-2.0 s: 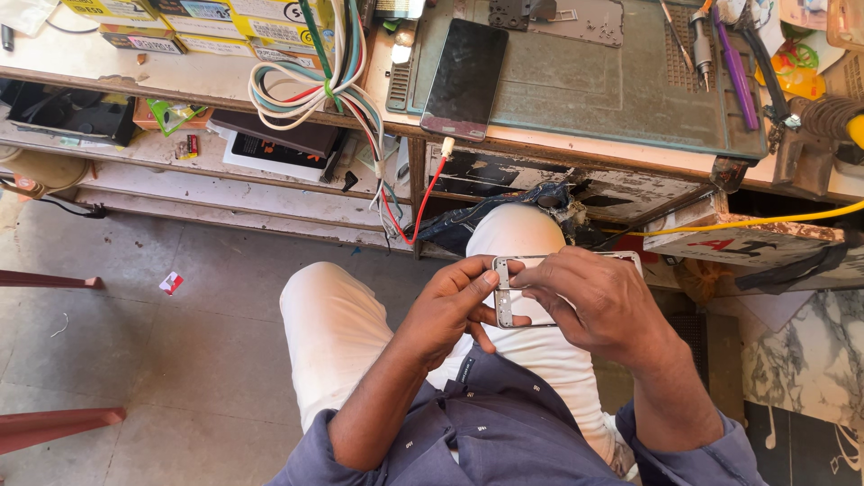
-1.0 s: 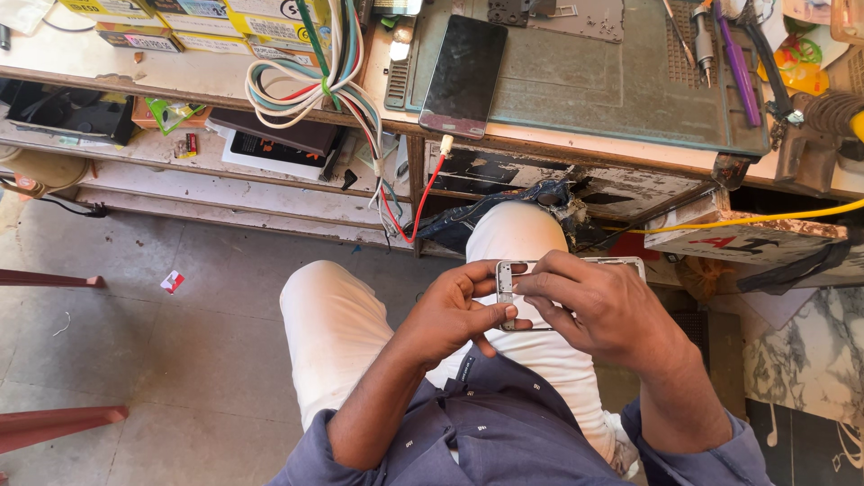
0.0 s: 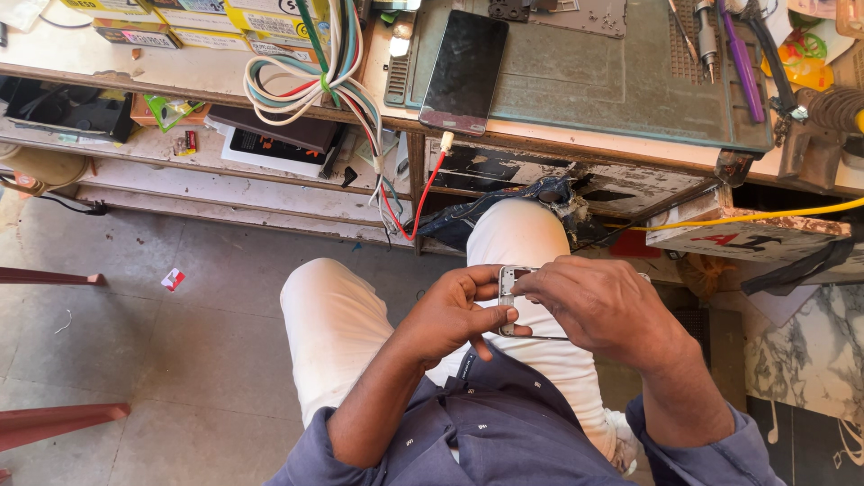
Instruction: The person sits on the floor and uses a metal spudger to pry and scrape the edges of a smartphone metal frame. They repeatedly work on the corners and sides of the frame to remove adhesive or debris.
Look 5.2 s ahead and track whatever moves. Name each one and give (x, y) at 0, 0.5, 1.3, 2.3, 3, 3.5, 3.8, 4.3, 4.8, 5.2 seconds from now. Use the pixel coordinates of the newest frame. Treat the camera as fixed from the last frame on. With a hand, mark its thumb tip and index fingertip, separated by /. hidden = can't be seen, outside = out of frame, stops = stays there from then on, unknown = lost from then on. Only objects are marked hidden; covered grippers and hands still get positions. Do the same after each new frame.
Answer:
smartphone metal frame: (570, 302) (572, 302) (570, 304) (567, 300) (567, 296) (567, 297) (565, 296) (563, 293) (560, 285) (555, 266)
left hand: (515, 311)/(526, 280) (514, 311)/(528, 277) (514, 314)/(527, 279) (511, 310)/(522, 275) (510, 306)/(519, 271) (510, 308)/(521, 273) (508, 306)/(516, 269) (506, 306)/(515, 269) (505, 301)/(514, 261) (501, 290)/(506, 251)
right hand: (542, 301)/(526, 288) (533, 312)/(530, 291) (536, 298)/(527, 286) (532, 292)/(525, 281) (528, 291)/(527, 279) (527, 288)/(522, 273) (534, 283)/(529, 274) (549, 271)/(547, 264) (542, 275)/(545, 265) (547, 284)/(556, 273)

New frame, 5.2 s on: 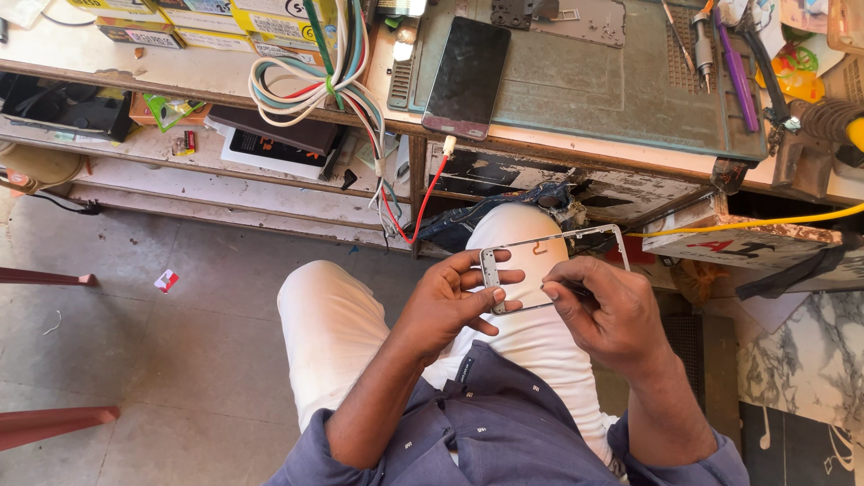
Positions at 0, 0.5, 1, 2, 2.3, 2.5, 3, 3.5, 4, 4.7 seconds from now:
smartphone metal frame: (553, 270) (555, 272) (554, 267) (538, 225) (519, 207) (519, 205) (540, 216) stops
metal tweezers (pry tool): hidden hidden hidden (609, 299) (631, 305) (569, 312) (539, 307) (535, 312) stops
left hand: (500, 293)/(505, 254) (501, 295)/(508, 255) (499, 287)/(505, 252) (481, 262)/(487, 241) (469, 250)/(477, 232) (467, 249)/(477, 234) (485, 266)/(495, 239) (488, 267)/(503, 247) stops
right hand: (546, 288)/(555, 276) (550, 290)/(555, 284) (551, 293)/(552, 292) (643, 271)/(652, 232) (580, 283)/(574, 245) (527, 289)/(517, 259) (502, 291)/(511, 278) (499, 286)/(510, 280) stops

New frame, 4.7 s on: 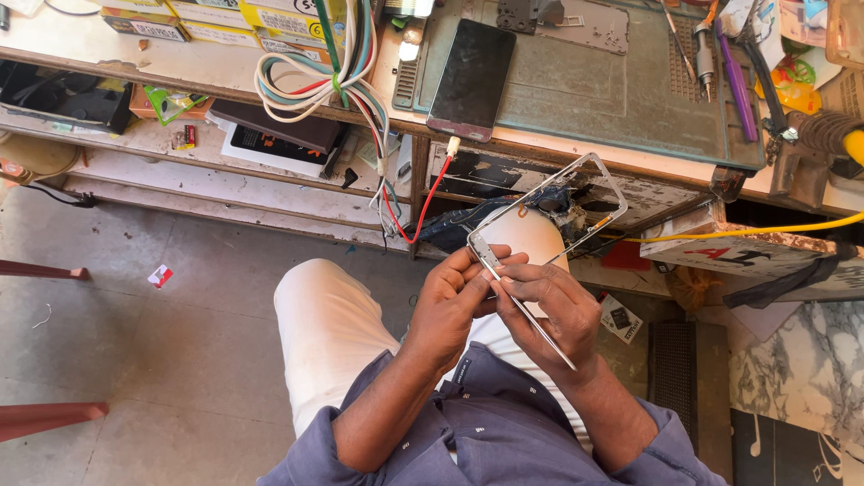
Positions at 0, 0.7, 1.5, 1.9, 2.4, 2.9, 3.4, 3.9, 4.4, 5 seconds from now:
metal tweezers (pry tool): (531, 317) (540, 311) (526, 313) (537, 314) (534, 315) (531, 306) (534, 313) (525, 310) (538, 308) (549, 312)

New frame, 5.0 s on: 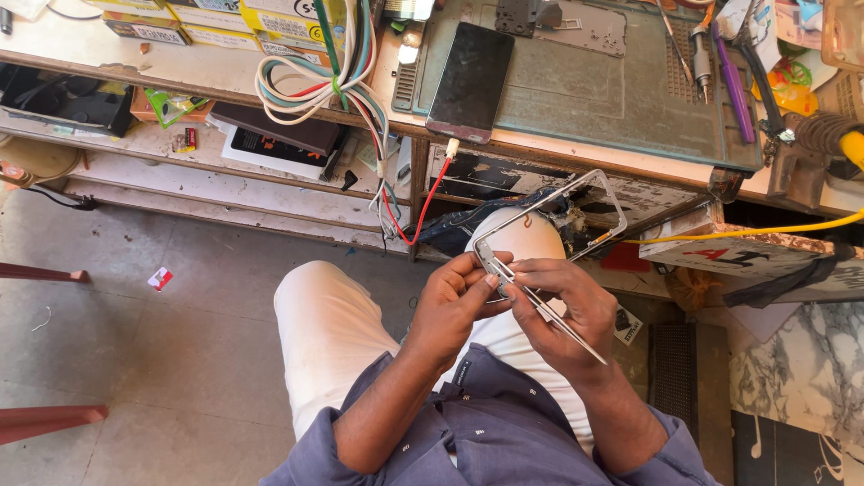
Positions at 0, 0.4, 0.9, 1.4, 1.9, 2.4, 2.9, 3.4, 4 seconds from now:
metal tweezers (pry tool): (548, 313) (546, 311) (546, 316) (551, 311) (548, 326) (543, 339) (528, 350) (530, 351) (554, 331)
right hand: (511, 290)/(521, 279) (509, 289)/(517, 278) (505, 290)/(515, 283) (514, 287)/(524, 280) (505, 310)/(520, 293) (503, 321)/(515, 308) (494, 324)/(500, 312) (501, 332)/(498, 314) (534, 325)/(527, 305)

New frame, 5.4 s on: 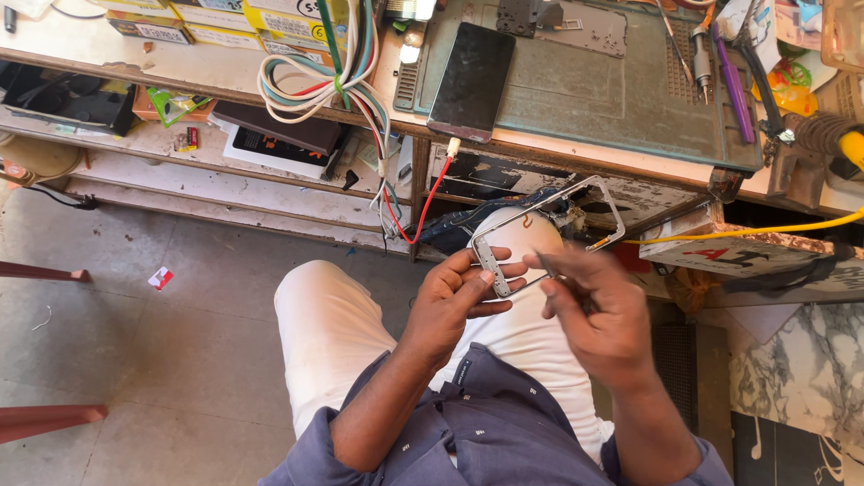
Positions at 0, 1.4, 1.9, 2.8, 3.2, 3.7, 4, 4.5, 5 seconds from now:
smartphone metal frame: (548, 238) (558, 245) (557, 245) (559, 245) (553, 243) (554, 245) (560, 246) (563, 256) (554, 260)
metal tweezers (pry tool): (564, 283) (537, 323) (532, 322) (539, 319) (531, 318) (529, 314) (535, 314) (552, 311) (560, 296)
left hand: (487, 273)/(504, 253) (492, 277)/(508, 256) (491, 277)/(508, 258) (490, 275)/(510, 259) (490, 274)/(507, 257) (491, 277)/(509, 256) (493, 276)/(510, 258) (497, 278)/(511, 270) (499, 285)/(514, 266)
right hand: (550, 288)/(552, 249) (503, 294)/(517, 295) (499, 289)/(512, 291) (502, 293)/(515, 289) (496, 286)/(509, 286) (496, 283)/(508, 281) (498, 285)/(512, 282) (512, 285)/(529, 279) (534, 278)/(522, 259)

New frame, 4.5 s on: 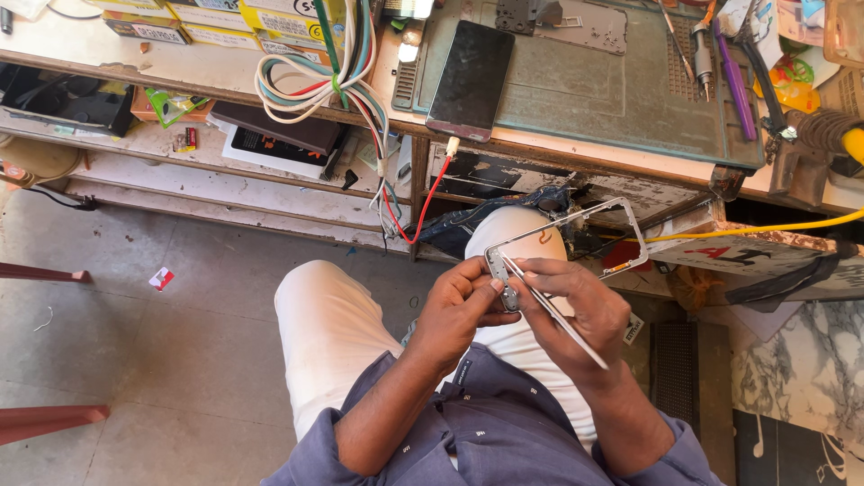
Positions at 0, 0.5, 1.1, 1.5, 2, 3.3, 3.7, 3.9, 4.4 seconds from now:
smartphone metal frame: (566, 257) (557, 260) (554, 265) (567, 271) (572, 274) (567, 279) (570, 279) (566, 270) (561, 252)
metal tweezers (pry tool): (555, 312) (562, 297) (540, 293) (542, 285) (547, 286) (545, 292) (559, 281) (561, 300) (546, 305)
left hand: (499, 279)/(513, 270) (501, 285)/(516, 266) (506, 295)/(519, 278) (510, 296)/(526, 280) (515, 294)/(530, 282) (509, 300)/(526, 288) (515, 298)/(528, 281) (510, 291)/(524, 272) (499, 281)/(506, 255)
right hand: (514, 286)/(532, 280) (536, 279)/(524, 260) (513, 286)/(521, 275) (515, 273)/(524, 259) (519, 273)/(530, 262) (513, 284)/(526, 269) (529, 269)/(541, 260) (521, 282)/(531, 272) (512, 292)/(517, 265)

